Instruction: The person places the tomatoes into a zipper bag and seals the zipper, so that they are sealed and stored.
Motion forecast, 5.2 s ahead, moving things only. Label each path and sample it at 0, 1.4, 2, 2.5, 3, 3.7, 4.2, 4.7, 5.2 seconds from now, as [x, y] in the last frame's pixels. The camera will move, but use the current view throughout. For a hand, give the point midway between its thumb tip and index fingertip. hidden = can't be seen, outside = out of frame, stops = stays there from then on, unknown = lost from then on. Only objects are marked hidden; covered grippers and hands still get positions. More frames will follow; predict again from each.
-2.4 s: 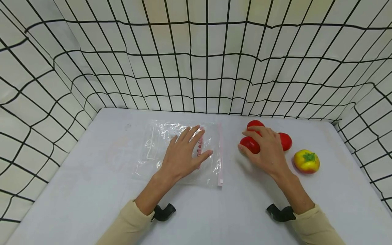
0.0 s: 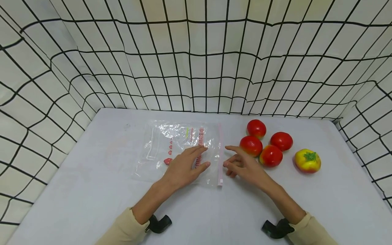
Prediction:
clear plastic zipper bag: [181, 152] [184, 150] [185, 150] [185, 150] [184, 149] [185, 149] [185, 147] [186, 144] [186, 144]
left hand: [201, 156] [204, 161] [203, 161] [198, 160] [200, 155] [200, 149] [196, 148] [193, 147] [192, 149]
right hand: [217, 157] [214, 155] [213, 154] [215, 153] [216, 151] stops

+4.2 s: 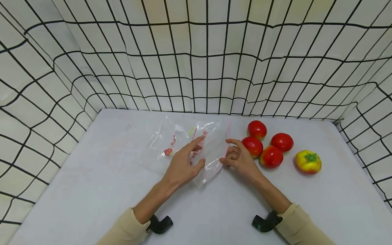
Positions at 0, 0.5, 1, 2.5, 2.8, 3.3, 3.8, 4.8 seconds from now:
left hand: [197, 148] [194, 148] [192, 150] [196, 157] [196, 154] [196, 153] stops
right hand: [215, 150] [216, 149] [216, 149] [215, 145] [217, 145] [218, 146] [218, 146] [237, 138]

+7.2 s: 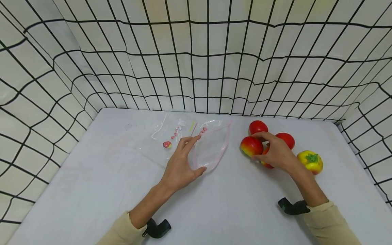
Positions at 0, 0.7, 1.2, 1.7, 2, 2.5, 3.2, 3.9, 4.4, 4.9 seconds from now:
red and yellow tomato: [252, 146] [249, 141] [247, 138] [242, 141] [236, 143] [231, 147] [225, 149] [223, 150] [220, 146] [217, 145]
right hand: [244, 147] [243, 142] [241, 140] [236, 142] [232, 145] [226, 149] [220, 150] [218, 152] [217, 148] [215, 148]

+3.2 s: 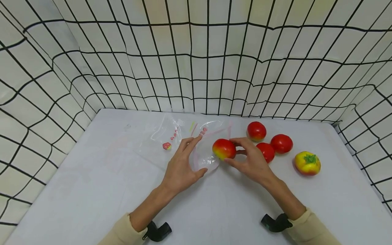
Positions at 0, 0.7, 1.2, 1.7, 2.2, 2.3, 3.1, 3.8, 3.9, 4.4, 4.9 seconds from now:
red and yellow tomato: [224, 150] [222, 150] [219, 147] [216, 146] [209, 145] stops
right hand: [219, 151] [217, 152] [216, 149] [215, 148] [208, 150] [208, 151] [224, 146] [242, 143] [244, 143] [254, 142] [257, 146]

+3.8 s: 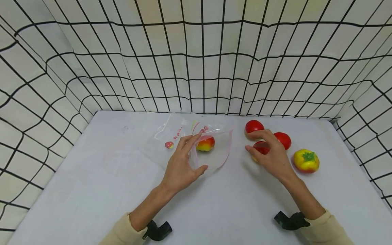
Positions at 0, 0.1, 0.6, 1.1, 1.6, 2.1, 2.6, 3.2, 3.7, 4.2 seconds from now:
red and yellow tomato: [262, 152] [262, 152] [262, 152] [262, 152] [260, 151] [256, 152] [254, 151] [248, 151] [245, 149] [242, 146]
right hand: [240, 142] [242, 142] [252, 141] [255, 145] [254, 151] [250, 152] [245, 152] [242, 151] [240, 150] [237, 147]

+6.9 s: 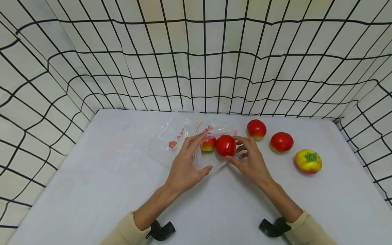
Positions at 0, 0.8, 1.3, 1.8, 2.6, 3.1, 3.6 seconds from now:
red and yellow tomato: [225, 146] [220, 145] [217, 144] [213, 141] [209, 141] stops
right hand: [221, 148] [219, 149] [216, 148] [213, 147] [213, 147] [224, 142] [236, 135]

